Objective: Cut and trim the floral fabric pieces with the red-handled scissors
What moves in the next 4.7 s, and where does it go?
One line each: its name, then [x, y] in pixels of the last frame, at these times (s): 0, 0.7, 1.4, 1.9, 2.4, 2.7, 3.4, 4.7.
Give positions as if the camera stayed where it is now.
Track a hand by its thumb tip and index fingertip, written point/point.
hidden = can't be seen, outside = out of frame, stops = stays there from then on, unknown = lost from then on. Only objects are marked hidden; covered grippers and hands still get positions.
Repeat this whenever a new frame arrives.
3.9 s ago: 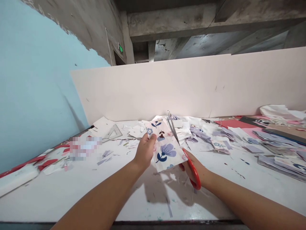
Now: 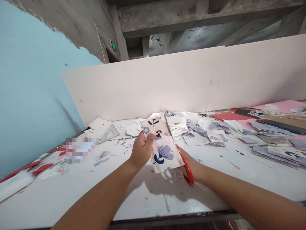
floral fabric piece: [161, 142] [161, 143] [164, 146] [166, 159] [161, 140] [157, 142] [135, 126] [137, 131]
red-handled scissors: [177, 150] [177, 147] [177, 146] [188, 137] [189, 136] [185, 140] [175, 145] [173, 148]
left hand: [152, 133]/[153, 136] [153, 134]/[153, 139] [155, 136]/[155, 141] [165, 148]/[164, 151] [163, 147]/[165, 148] [168, 150]/[167, 161] [150, 132]/[152, 138] [154, 132]/[156, 141]
right hand: [165, 160]/[166, 157] [169, 156]/[169, 157] [168, 152]/[172, 156] [183, 132]/[182, 143] [175, 138]/[184, 140] [177, 135]/[176, 145] [176, 144]/[170, 153] [171, 147]/[169, 158]

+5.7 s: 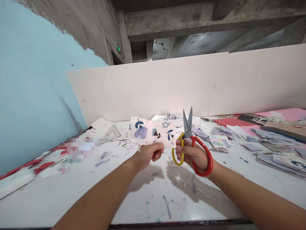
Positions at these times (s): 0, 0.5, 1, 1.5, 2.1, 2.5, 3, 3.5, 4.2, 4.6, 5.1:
floral fabric piece: [153, 133] [162, 134] [166, 145] [161, 147] [164, 144] [157, 133] [145, 125] [147, 124] stops
red-handled scissors: [189, 141] [194, 139] [187, 150] [190, 141] [189, 142] [183, 145] [176, 149] stops
left hand: [161, 146]/[161, 154] [164, 141]/[166, 153] [154, 134]/[166, 159] [155, 150]/[153, 148] [169, 151]/[171, 148] [162, 141]/[162, 142] [154, 131]/[153, 133] [155, 131]/[155, 133] [157, 133]/[156, 136] stops
right hand: [178, 148]/[179, 144] [178, 144]/[183, 142] [178, 151]/[178, 148] [179, 145]/[178, 143] [174, 150]/[176, 145] [174, 151]/[173, 149] [175, 151]/[169, 158] [172, 151]/[170, 160] [173, 149]/[172, 160] [173, 150]/[174, 161] [172, 150]/[174, 161]

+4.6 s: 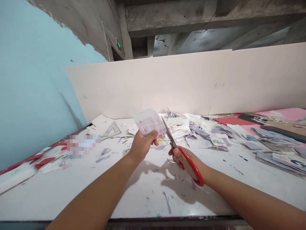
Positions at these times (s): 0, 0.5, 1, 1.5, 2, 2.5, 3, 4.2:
floral fabric piece: [150, 123] [149, 123] [149, 125] [150, 125] [151, 125] [153, 126] [153, 127] [156, 127]
left hand: [158, 131]/[157, 133] [157, 131]/[157, 134] [157, 133]/[155, 142] [158, 133]/[155, 144] [158, 134]/[155, 145] [160, 136]/[158, 143] [161, 136]/[160, 141] [164, 139]/[164, 142]

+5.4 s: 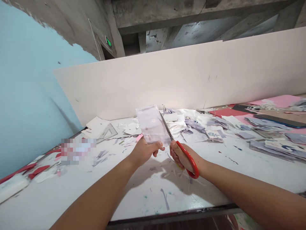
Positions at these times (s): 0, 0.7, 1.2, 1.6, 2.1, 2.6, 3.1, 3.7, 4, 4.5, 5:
floral fabric piece: [153, 126] [156, 128] [153, 134] [144, 127] [141, 129] [159, 157] [160, 146] [156, 130] [147, 126] stops
red-handled scissors: [174, 142] [175, 141] [172, 143] [172, 144] [177, 137] [182, 137] [185, 137] [180, 138] [174, 141] [171, 144] [172, 144]
left hand: [162, 143]/[162, 148] [165, 146]/[166, 151] [151, 129]/[156, 126] [141, 123]/[142, 117] [150, 135]/[150, 132] [159, 146]/[161, 146] [150, 129]/[152, 124] [156, 134]/[154, 131] [145, 126]/[146, 126] [146, 127]/[145, 124] [147, 128]/[146, 124]
right hand: [169, 141]/[175, 155] [170, 141]/[172, 154] [169, 141]/[171, 156] [170, 143]/[168, 156] [175, 137]/[171, 148] [174, 138]/[173, 145] [170, 144]/[176, 145] [170, 140]/[171, 149] [171, 146]/[168, 155] [168, 148]/[165, 155] [168, 145]/[168, 157]

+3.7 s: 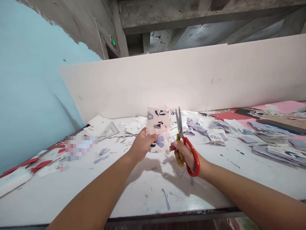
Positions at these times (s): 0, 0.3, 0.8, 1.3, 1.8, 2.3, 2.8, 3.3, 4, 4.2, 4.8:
floral fabric piece: [159, 130] [150, 125] [151, 125] [153, 125] [153, 125] [157, 128] [157, 129] [156, 129] [156, 129] [157, 129] [158, 132]
red-handled scissors: [183, 139] [176, 142] [174, 145] [175, 144] [174, 144] [176, 144] stops
left hand: [159, 134]/[157, 131] [149, 125]/[149, 126] [149, 127]/[148, 124] [150, 128]/[149, 124] [151, 128]/[151, 125] [155, 131]/[154, 128] [155, 132]/[155, 130] [155, 131]/[155, 129] [155, 131]/[156, 128] [155, 131]/[157, 129] [156, 132]/[158, 130]
right hand: [173, 141]/[173, 150] [173, 146]/[170, 155] [170, 149]/[166, 155] [170, 146]/[169, 157] [170, 145]/[175, 158] [172, 145]/[178, 159] [174, 143]/[178, 160] [171, 142]/[178, 158] [172, 142]/[178, 157] [174, 143]/[178, 158] [172, 141]/[179, 155]

